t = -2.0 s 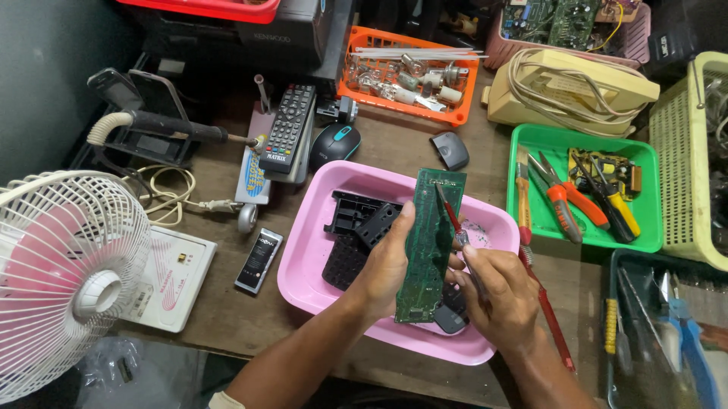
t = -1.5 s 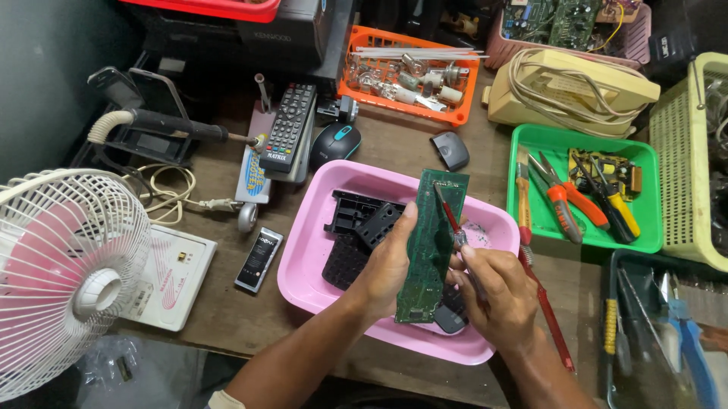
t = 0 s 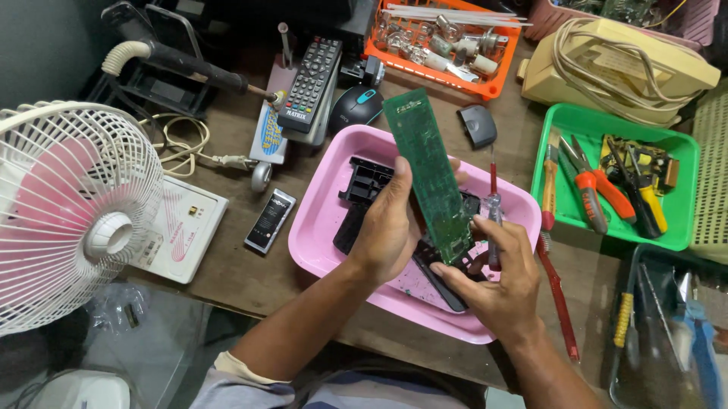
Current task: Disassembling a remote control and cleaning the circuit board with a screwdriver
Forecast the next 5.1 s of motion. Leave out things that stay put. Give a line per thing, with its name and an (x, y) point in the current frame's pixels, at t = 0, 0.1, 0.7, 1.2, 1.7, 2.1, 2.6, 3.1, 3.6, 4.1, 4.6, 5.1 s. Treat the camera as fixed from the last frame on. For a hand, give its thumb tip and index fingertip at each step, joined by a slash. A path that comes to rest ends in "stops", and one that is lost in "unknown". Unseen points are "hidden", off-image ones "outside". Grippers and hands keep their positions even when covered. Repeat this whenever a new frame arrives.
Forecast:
green circuit board: (430, 175) (438, 169) (397, 141) (379, 135) stops
red-shafted tester screwdriver with clear handle: (494, 207) (509, 202) (494, 218) (472, 244) (470, 243) (475, 240) (475, 239) (476, 235) (477, 234) (474, 238) (476, 236) (480, 233)
left hand: (400, 163)/(451, 160) (431, 177)/(460, 180) (411, 183)/(423, 168) (396, 172)/(407, 158) (398, 173)/(408, 161) (399, 174)/(410, 162) stops
right hand: (435, 267)/(480, 221) (448, 251)/(496, 206) (483, 258)/(485, 237) (485, 266)/(484, 248) (484, 266)/(483, 248) (489, 262)/(487, 245) (488, 261)/(487, 244) (491, 258)/(488, 243) (489, 257)/(489, 241) (487, 260)/(483, 243) (490, 260)/(488, 243) (494, 256)/(493, 238)

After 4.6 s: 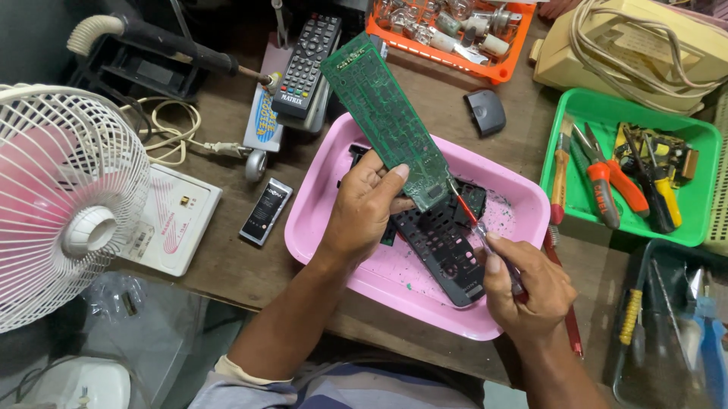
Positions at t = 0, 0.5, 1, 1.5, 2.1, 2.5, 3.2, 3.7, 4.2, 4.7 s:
green circuit board: (387, 122) (387, 121) (388, 121) (388, 120) (392, 120) (392, 120) (393, 121) (399, 130) (421, 141) (425, 147)
red-shafted tester screwdriver with clear handle: (482, 232) (486, 228) (494, 228) (499, 227) (501, 225) (505, 225) (501, 228) (499, 215) (495, 204) (487, 211)
left hand: (406, 168)/(418, 152) (404, 167)/(418, 152) (405, 168)/(418, 154) (404, 167)/(417, 154) (406, 168)/(418, 154) (406, 168)/(417, 156) (408, 170)/(421, 156) (411, 171)/(422, 158) (425, 188)/(440, 171) (427, 191)/(442, 178)
right hand: (496, 257)/(494, 238) (500, 253)/(499, 233) (514, 247)/(508, 230) (519, 243)/(510, 226) (523, 242)/(513, 223) (531, 239)/(517, 226) (525, 240)/(512, 227) (508, 240)/(511, 222) (492, 227)/(479, 202) (483, 227)/(465, 202)

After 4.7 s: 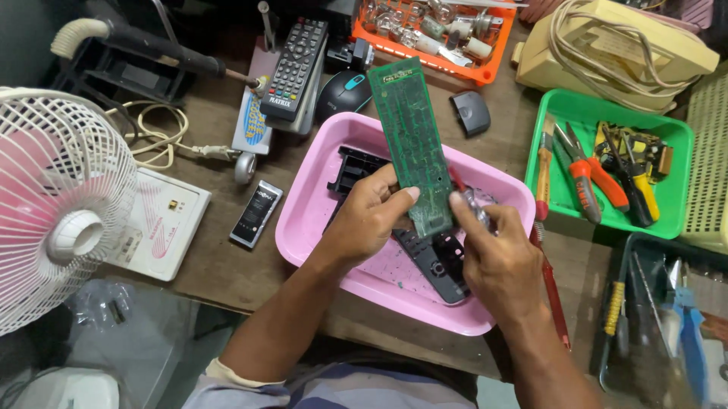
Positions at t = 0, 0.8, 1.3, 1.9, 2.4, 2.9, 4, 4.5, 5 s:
green circuit board: (414, 148) (420, 146) (398, 171) (355, 117) (358, 130) (382, 139) (418, 156) (426, 162) (429, 164)
red-shafted tester screwdriver with clear handle: (475, 209) (494, 199) (471, 204) (452, 238) (441, 249) (481, 223) (496, 223) (494, 243) (519, 217)
left hand: (417, 190)/(431, 178) (427, 186)/(443, 182) (357, 162)/(423, 140) (309, 108)/(386, 86) (317, 118)/(392, 104) (342, 122)/(419, 119) (387, 126)/(459, 152) (400, 128)/(467, 158) (402, 129)/(469, 158)
right hand: (473, 224)/(454, 201) (443, 239)/(481, 201) (428, 270)/(459, 217) (454, 259)/(459, 229) (446, 260)/(441, 237) (482, 246)/(476, 228) (477, 235)/(497, 219) (477, 249)/(494, 239) (571, 217)/(525, 205)

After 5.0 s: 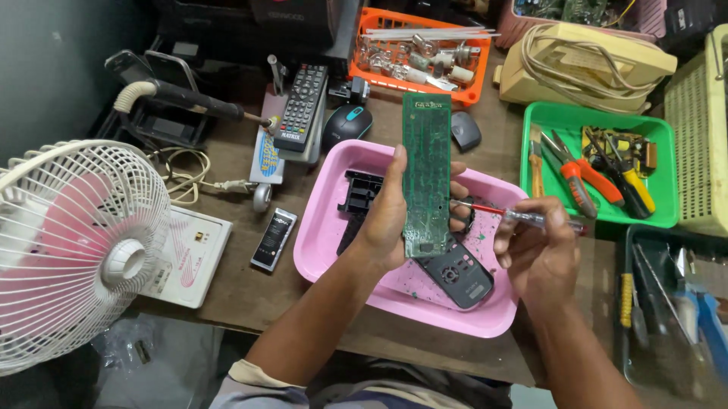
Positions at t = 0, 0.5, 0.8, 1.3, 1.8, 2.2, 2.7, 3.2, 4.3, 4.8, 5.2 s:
green circuit board: (427, 175) (427, 172) (412, 166) (415, 169) (411, 174) (412, 175) (411, 175) (416, 176) (421, 179) stops
red-shafted tester screwdriver with clear handle: (515, 216) (512, 206) (520, 221) (507, 228) (503, 227) (502, 225) (499, 227) (500, 229) (487, 234) stops
left hand: (399, 146)/(462, 166) (397, 145)/(464, 170) (380, 144)/(448, 160) (384, 146)/(450, 164) (379, 154)/(444, 168) (381, 156)/(447, 170) (379, 155)/(445, 169) (383, 155)/(449, 172) (389, 159)/(455, 175) (391, 160)/(458, 177) (393, 160)/(460, 179)
right hand: (562, 211)/(519, 205) (597, 195)/(531, 199) (591, 193)/(539, 215) (575, 197)/(524, 221) (574, 196)/(524, 221) (571, 197)/(521, 220) (572, 197)/(519, 222) (575, 198)/(519, 221) (558, 203)/(503, 227) stops

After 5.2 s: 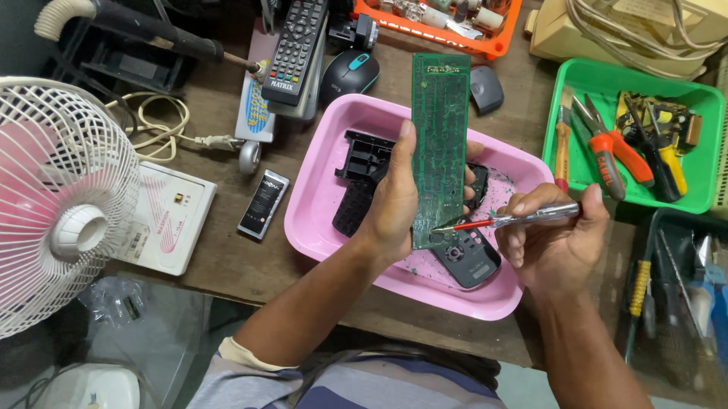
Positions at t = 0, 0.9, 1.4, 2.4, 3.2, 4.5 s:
green circuit board: (439, 151) (440, 151) (443, 151) (450, 152) (449, 151) (456, 150)
red-shafted tester screwdriver with clear handle: (502, 220) (507, 217) (526, 203) (527, 222) (532, 217) (514, 162)
left hand: (403, 124)/(480, 150) (405, 127)/(478, 151) (409, 126)/(481, 155) (419, 131)/(484, 157) (417, 129)/(482, 153) (459, 155)/(473, 148)
right hand: (593, 188)/(522, 216) (602, 188)/(528, 212) (629, 191)/(549, 199) (651, 257)/(541, 226) (623, 237)/(556, 214) (493, 201)/(514, 174)

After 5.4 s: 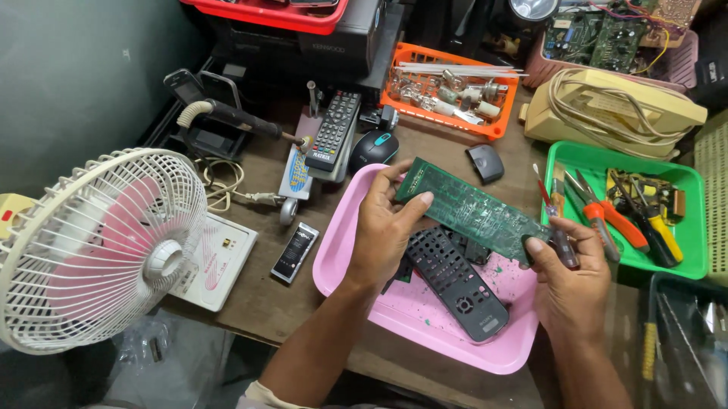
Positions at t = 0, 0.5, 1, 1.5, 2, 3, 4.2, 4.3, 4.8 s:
green circuit board: (474, 212) (478, 217) (492, 213) (502, 204) (482, 226) (470, 242) stops
red-shafted tester screwdriver with clear handle: (553, 214) (560, 213) (576, 214) (589, 213) (566, 216) (555, 217) stops
left hand: (428, 195)/(414, 163) (418, 202)/(424, 190) (399, 207)/(411, 172) (416, 221)/(412, 188) (404, 205)/(413, 189) (430, 232)/(419, 223) (424, 228)/(412, 222) stops
right hand: (533, 242)/(555, 220) (544, 236)/(564, 224) (560, 234)/(582, 226) (570, 234)/(597, 225) (550, 239)/(573, 228) (535, 239)/(557, 231) (528, 242)/(552, 235) stops

